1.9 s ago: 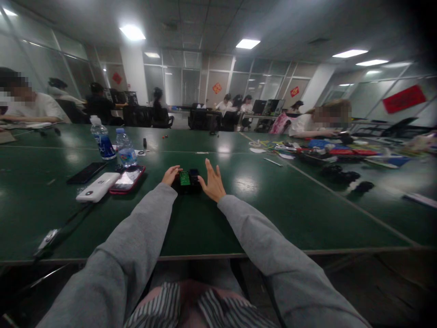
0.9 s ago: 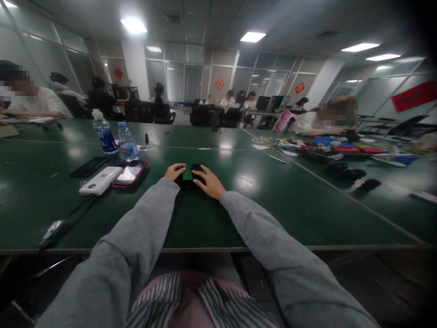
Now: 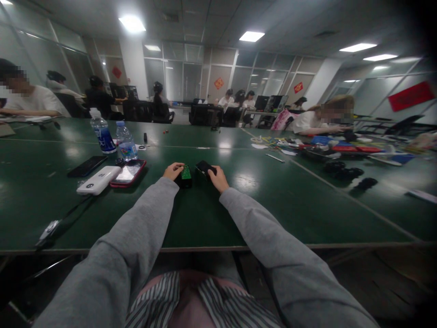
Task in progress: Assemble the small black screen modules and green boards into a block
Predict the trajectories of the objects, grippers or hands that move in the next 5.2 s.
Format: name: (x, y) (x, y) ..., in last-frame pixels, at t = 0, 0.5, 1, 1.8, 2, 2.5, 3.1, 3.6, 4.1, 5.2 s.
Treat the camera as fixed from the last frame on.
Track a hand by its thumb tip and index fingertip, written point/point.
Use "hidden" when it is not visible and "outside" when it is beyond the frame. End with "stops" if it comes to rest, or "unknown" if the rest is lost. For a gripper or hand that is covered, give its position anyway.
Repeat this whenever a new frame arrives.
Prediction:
black module with green circuit board: (206, 169) (205, 171) (205, 172) (197, 175) stops
left hand: (186, 168)/(186, 166) (185, 168)/(185, 166) (185, 168)/(185, 166) (185, 168)/(184, 166) (185, 168)/(184, 166) (195, 180)/(190, 162) (196, 184)/(192, 162) (196, 183)/(193, 162) (196, 184)/(194, 162) (183, 188)/(182, 159)
right hand: (208, 171)/(209, 166) (205, 173)/(211, 164) (210, 169)/(213, 164) (199, 176)/(199, 169) (201, 174)/(197, 170) (206, 169)/(204, 167) (206, 169)/(203, 168) (205, 170)/(203, 169) (205, 170)/(203, 169) (200, 174)/(200, 168)

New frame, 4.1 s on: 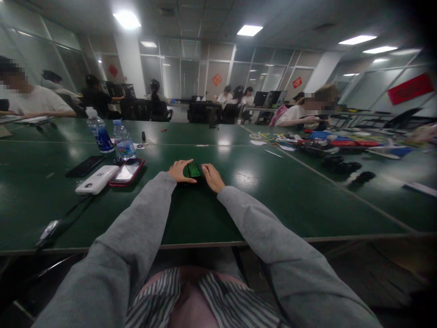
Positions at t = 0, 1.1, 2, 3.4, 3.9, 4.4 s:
left hand: (194, 182)/(193, 160) (182, 185)/(181, 157) (183, 172)/(181, 160) (176, 164)/(174, 164) stops

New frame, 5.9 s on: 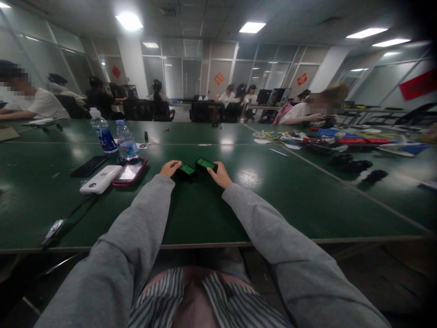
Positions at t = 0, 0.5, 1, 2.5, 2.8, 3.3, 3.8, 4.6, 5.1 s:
black module with green circuit board: (206, 166) (204, 169) (206, 166) (215, 165) stops
left hand: (180, 163)/(181, 163) (180, 163)/(181, 163) (180, 163)/(181, 163) (181, 164)/(179, 165) (180, 155)/(181, 160) (189, 168)/(185, 160) (188, 167)/(186, 161) (187, 165)/(185, 160) (191, 177)/(187, 160)
right hand: (208, 169)/(213, 163) (205, 174)/(208, 166) (212, 174)/(203, 164) (188, 181)/(185, 169) (188, 176)/(193, 167) (193, 171)/(198, 168) (197, 168)/(199, 171) (191, 178)/(193, 165) (214, 160)/(215, 152)

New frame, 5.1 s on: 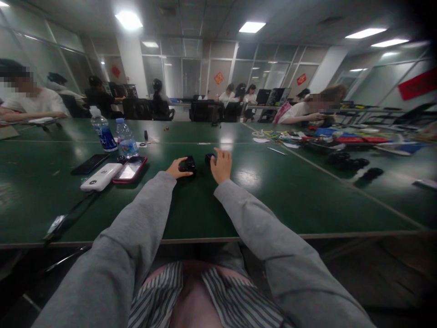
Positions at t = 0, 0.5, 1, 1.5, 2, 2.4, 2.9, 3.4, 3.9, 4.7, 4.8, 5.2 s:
black module with green circuit board: (212, 161) (205, 163) (198, 164) stops
left hand: (190, 174)/(187, 158) (190, 173)/(187, 158) (190, 173)/(187, 158) (192, 174)/(187, 158) (193, 174)/(188, 158) (190, 165)/(188, 158) (178, 161)/(177, 149) (179, 169)/(179, 164) (182, 161)/(183, 151) (194, 172)/(191, 159) (194, 172)/(191, 159) (194, 172)/(190, 166)
right hand: (213, 158)/(214, 150) (205, 168)/(209, 158) (199, 175)/(199, 160) (200, 176)/(200, 160) (199, 176)/(200, 160) (198, 174)/(200, 160) (211, 159)/(216, 149) (206, 170)/(208, 165) (208, 161)/(211, 151) (197, 172)/(196, 160) (197, 171)/(197, 160) (198, 172)/(199, 166)

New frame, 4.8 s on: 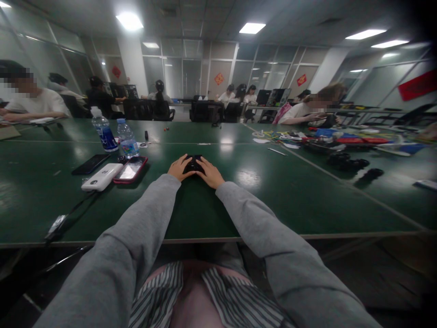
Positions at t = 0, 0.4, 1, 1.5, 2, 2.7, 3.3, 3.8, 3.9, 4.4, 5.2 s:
left hand: (194, 172)/(191, 159) (195, 172)/(190, 166) (196, 171)/(192, 168) (197, 171)/(192, 168) (195, 172)/(192, 168) (194, 173)/(191, 167) (194, 173)/(191, 168) (194, 173)/(192, 168) (194, 173)/(192, 168) (197, 173)/(196, 158) (195, 175)/(194, 161)

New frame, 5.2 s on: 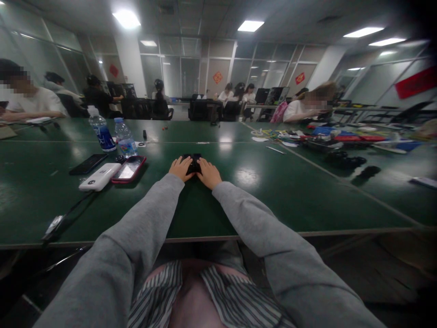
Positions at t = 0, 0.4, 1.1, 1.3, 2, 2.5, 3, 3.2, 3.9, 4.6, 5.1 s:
black plastic cover: (190, 161) (190, 161) (190, 160) (189, 159) (186, 146) (171, 160) (182, 164) stops
black plastic cover: (198, 161) (199, 161) (199, 160) (199, 159) (202, 156) (213, 157) (209, 162) stops
left hand: (193, 174)/(193, 160) (193, 173)/(191, 160) (194, 172)/(192, 159) (193, 171)/(191, 158) (192, 159)/(187, 144) (177, 164)/(174, 154) (186, 174)/(183, 157) (186, 172)/(184, 157) (188, 171)/(185, 159) (188, 170)/(189, 163) (188, 170)/(189, 163)
right hand: (198, 172)/(198, 161) (198, 171)/(199, 161) (199, 171)/(202, 158) (198, 170)/(202, 158) (202, 162)/(206, 150) (212, 161)/(217, 153) (209, 168)/(212, 159) (206, 170)/(209, 161) (202, 173)/(202, 161) stops

